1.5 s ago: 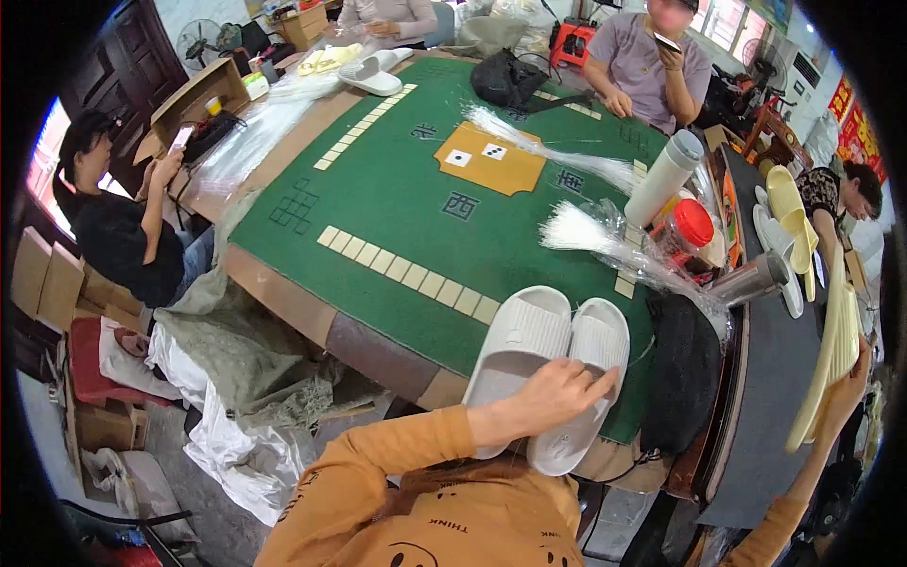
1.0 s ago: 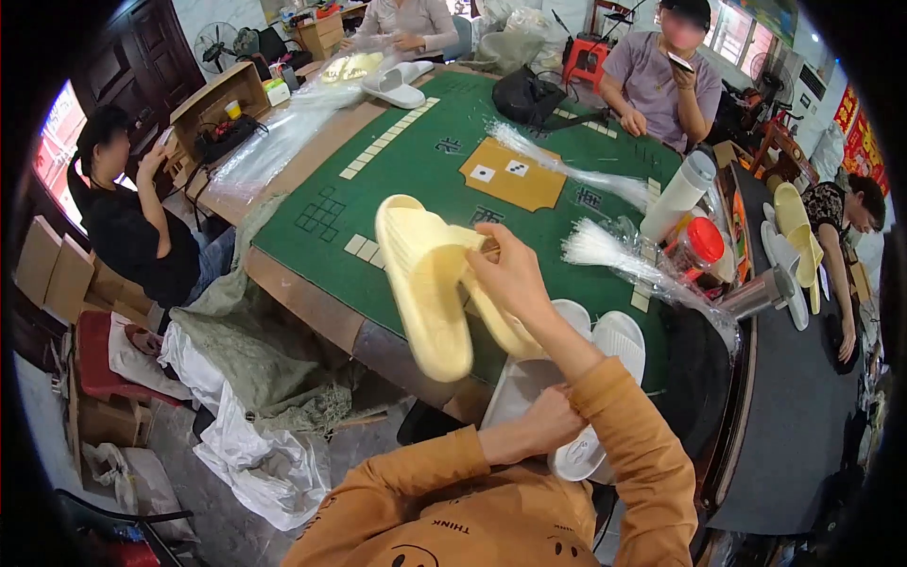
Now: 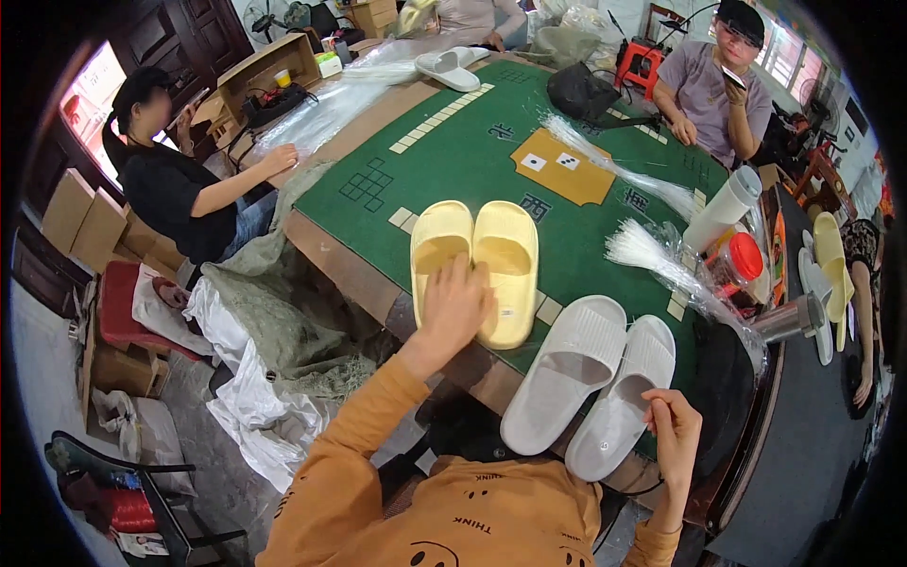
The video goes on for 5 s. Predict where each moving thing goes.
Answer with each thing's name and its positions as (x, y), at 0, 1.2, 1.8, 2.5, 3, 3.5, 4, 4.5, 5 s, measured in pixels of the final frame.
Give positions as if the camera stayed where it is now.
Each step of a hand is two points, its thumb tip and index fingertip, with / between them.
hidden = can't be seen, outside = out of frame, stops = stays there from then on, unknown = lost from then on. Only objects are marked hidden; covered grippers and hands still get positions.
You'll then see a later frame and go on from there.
pair of yellow slippers: (475, 269) (371, 200) stops
thin white plastic tie: (641, 408) (653, 464) (664, 449) (512, 468) (502, 431) (532, 472) (599, 399) (638, 312) (648, 310)
left hand: (490, 294)/(486, 266) (582, 461)/(603, 458) (518, 396)/(537, 393) (513, 387)/(538, 381) (509, 365)/(531, 361) (536, 399)/(551, 394) (590, 428)/(588, 352) (598, 423)/(588, 368) (602, 396)/(589, 369)
right hand: (658, 399)/(646, 399) (675, 469)/(683, 449) (649, 489)/(651, 478) (584, 509)/(584, 490) (583, 502)/(583, 485) (594, 482)/(593, 463) (615, 415)/(621, 388) (610, 407)/(622, 374) (620, 419)/(623, 395)

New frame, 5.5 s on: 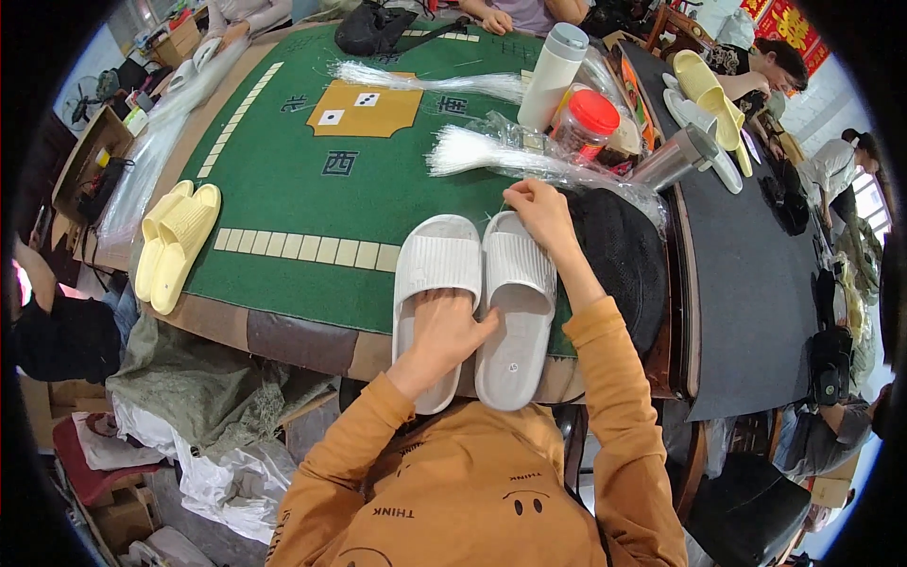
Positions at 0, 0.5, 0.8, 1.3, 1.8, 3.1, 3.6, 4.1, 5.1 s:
white slipper: (435, 305) (434, 304) (434, 302) (443, 326) (442, 343) stops
thin white plastic tie: (497, 207) (472, 215) (453, 221) (470, 238) (488, 235) (475, 220) (476, 224) (477, 225) (479, 233)
left hand: (496, 311)/(466, 297) (494, 309)/(466, 293) (493, 309)/(466, 290) (498, 336)/(476, 319) (475, 277)/(480, 250) (469, 222)/(468, 222) (469, 222)/(469, 224) (471, 226)/(472, 224) (471, 234)/(472, 231)
right hand: (511, 193)/(514, 190) (481, 204)/(473, 207) (463, 217)/(461, 217) (477, 234)/(478, 239) (495, 223)/(496, 225) (487, 227)/(482, 219) (485, 229)/(485, 226) (482, 232)/(486, 227) (483, 235)/(487, 213)

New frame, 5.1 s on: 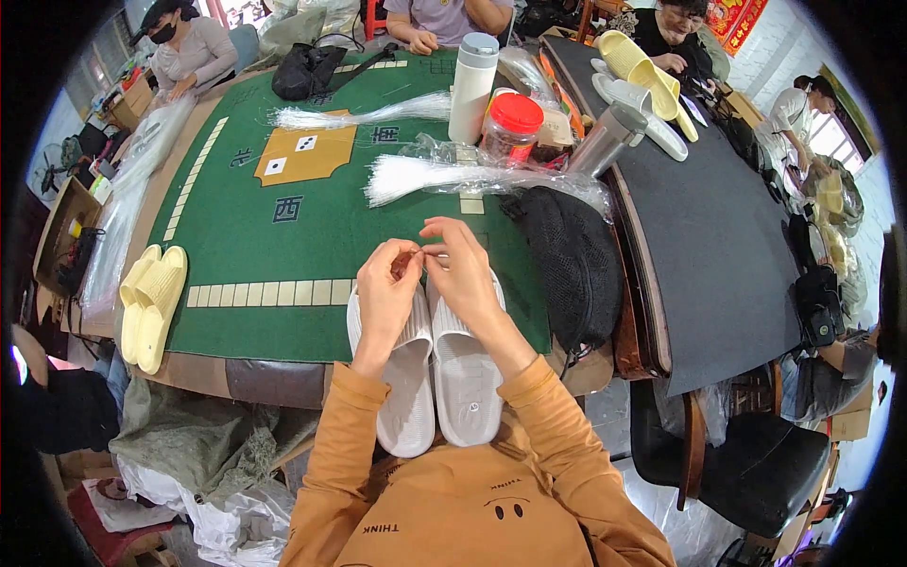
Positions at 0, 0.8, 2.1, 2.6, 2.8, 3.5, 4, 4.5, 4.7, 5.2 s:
thin white plastic tie: (422, 254) (413, 247) (395, 237) (392, 242) (390, 245) (392, 245) (396, 232) (388, 250) (414, 243) (410, 239)
left hand: (415, 256)/(415, 253) (402, 247)/(402, 246) (389, 245)/(390, 245) (375, 242)/(378, 236) (374, 241)/(378, 238) (374, 241)/(378, 242) (392, 248)/(393, 247) (378, 249)/(377, 244) (397, 246)/(398, 238) (385, 244)/(383, 243)
right hand: (427, 255)/(427, 234) (428, 254)/(427, 250) (413, 255)/(412, 246) (407, 252)/(408, 247) (405, 252)/(408, 251) (409, 252)/(414, 251) (412, 254)/(417, 243) (413, 255)/(412, 249) (431, 253)/(429, 245) (433, 252)/(428, 242)

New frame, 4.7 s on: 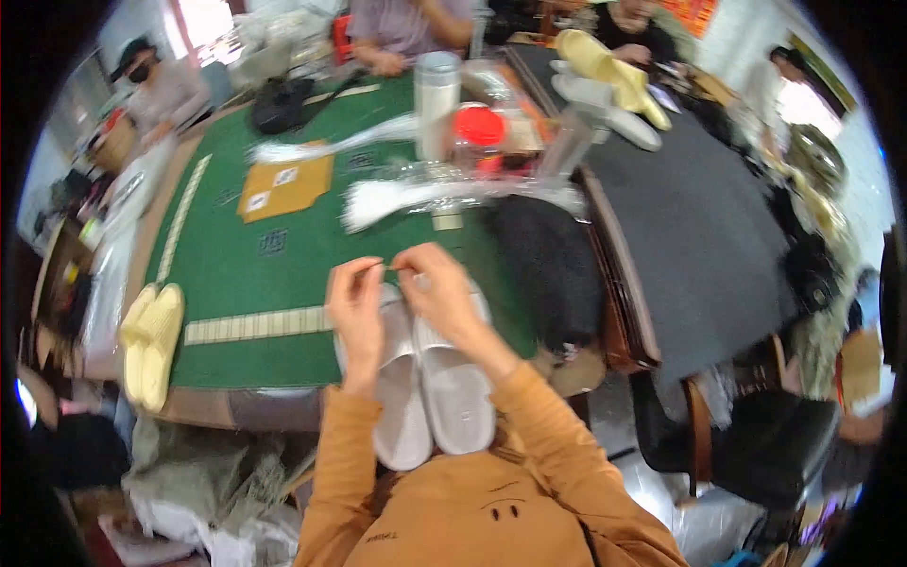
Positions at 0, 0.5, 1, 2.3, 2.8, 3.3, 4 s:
left hand: (373, 271)/(373, 264) (361, 271)/(359, 270) (371, 270)/(375, 263) (379, 271)/(384, 264) stops

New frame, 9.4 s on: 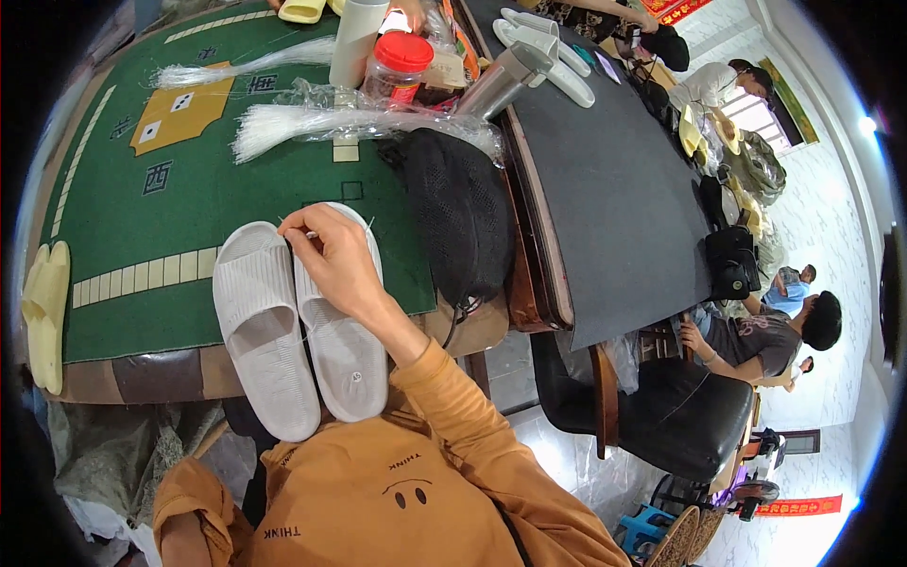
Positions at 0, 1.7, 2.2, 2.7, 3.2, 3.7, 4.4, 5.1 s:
right hand: (292, 233)/(288, 228) (293, 232)/(289, 228) (301, 229)/(296, 227) (299, 228)/(294, 224) (316, 225)/(312, 224) (321, 216)/(316, 217) stops

